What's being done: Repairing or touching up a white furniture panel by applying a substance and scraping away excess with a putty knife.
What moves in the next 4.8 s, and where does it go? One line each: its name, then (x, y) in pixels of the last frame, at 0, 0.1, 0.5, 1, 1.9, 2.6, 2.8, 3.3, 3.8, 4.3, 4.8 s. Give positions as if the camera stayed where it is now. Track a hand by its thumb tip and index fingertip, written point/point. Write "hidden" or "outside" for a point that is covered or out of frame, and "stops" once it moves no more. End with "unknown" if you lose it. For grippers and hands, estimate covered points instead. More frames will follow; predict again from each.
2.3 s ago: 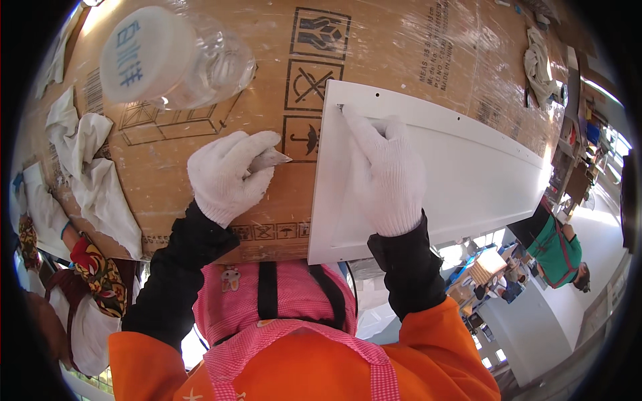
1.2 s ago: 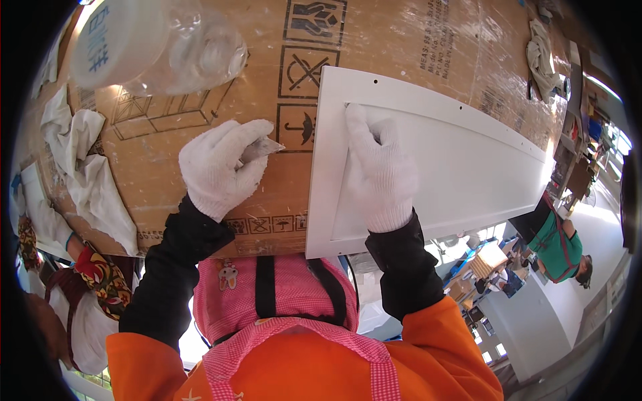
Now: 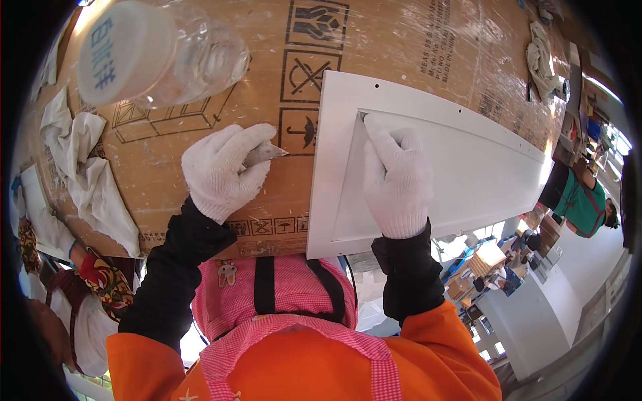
narrow metal putty knife: (363, 117) (368, 122) (357, 112) (356, 112) (351, 111) (349, 108) (349, 109) (348, 115) (362, 102) (350, 129) (294, 135)
right hand: (379, 156)/(372, 120) (382, 161)/(376, 123) (369, 151)/(364, 114) (365, 159)/(361, 119) (359, 155)/(357, 113) (363, 150)/(354, 110) (363, 152)/(354, 110) (359, 159)/(354, 119) (369, 144)/(367, 104) (362, 166)/(357, 127) (322, 160)/(323, 124)

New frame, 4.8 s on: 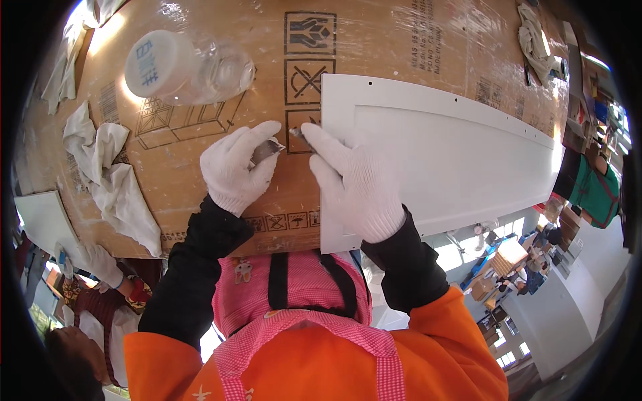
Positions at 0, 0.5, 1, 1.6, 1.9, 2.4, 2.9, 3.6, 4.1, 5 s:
narrow metal putty knife: (300, 134) (434, 153) (431, 150) (423, 126) (418, 116) (463, 106) (361, 233) (373, 248) (351, 235) (298, 205)
reddish putty-smeared blade: (267, 150) (366, 179) (375, 79) (293, 130) (268, 155) (274, 144) (274, 140) (261, 118) (262, 134) (265, 172)
left hand: (266, 145)/(273, 125) (355, 181)/(363, 163) (379, 91)/(357, 74) (289, 129)/(288, 118) (273, 155)/(268, 147) (278, 148)/(271, 141) (281, 142)/(272, 137) (269, 121)/(255, 116) (249, 175)/(267, 172) (281, 188)/(312, 160)
right hand: (327, 155)/(326, 122) (423, 141)/(422, 135) (418, 143)/(419, 135) (421, 133)/(418, 120) (415, 125)/(407, 123) (477, 83)/(456, 78) (366, 238)/(355, 243) (384, 258)/(372, 249) (381, 257)/(379, 248) (325, 204)/(308, 199)

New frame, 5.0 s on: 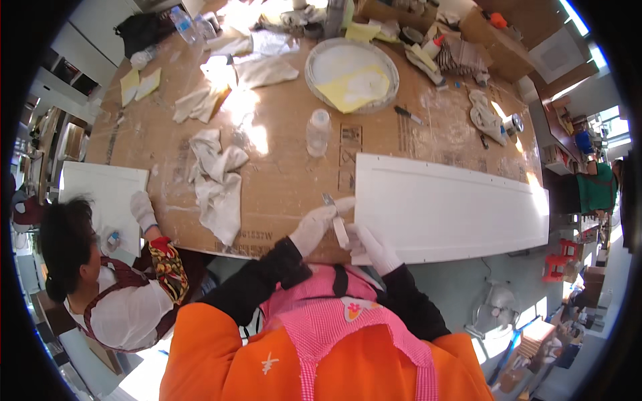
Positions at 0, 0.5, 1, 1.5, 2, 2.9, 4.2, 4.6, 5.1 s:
narrow metal putty knife: (341, 233) hidden hidden hidden hidden (403, 254) (402, 260) (419, 264) (409, 259)
left hand: (337, 207)/(352, 201) (338, 226)/(349, 222) (352, 228)/(359, 228) (363, 228)/(371, 227) (361, 223)/(372, 228) (337, 184)/(336, 177) (355, 275)/(377, 258) (338, 278)/(354, 273) (338, 278)/(345, 272)
right hand: (358, 228)/(347, 233) (339, 219)/(335, 240) (352, 221)/(339, 230) (365, 223)/(353, 239) (369, 228)/(359, 241) (408, 258)/(397, 267) (403, 266)/(396, 273) (422, 266)/(412, 277) (411, 263)/(403, 270)

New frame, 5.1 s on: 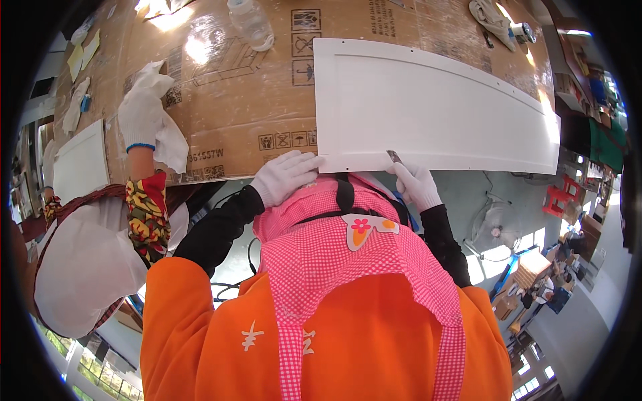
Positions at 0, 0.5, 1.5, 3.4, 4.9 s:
white furniture panel: (437, 108) (437, 108) (423, 110) (438, 133) (386, 147)
narrow metal putty knife: (394, 158) (396, 163) hidden hidden (349, 190)
left hand: (305, 185)/(314, 177) (305, 180)/(310, 175) (444, 168)/(446, 158) (450, 112)/(446, 94) (321, 82)/(331, 50)
right hand: (397, 164)/(388, 172) (398, 171)/(390, 176) (495, 169)/(493, 167) (480, 185)/(475, 188) (352, 199)/(353, 200)

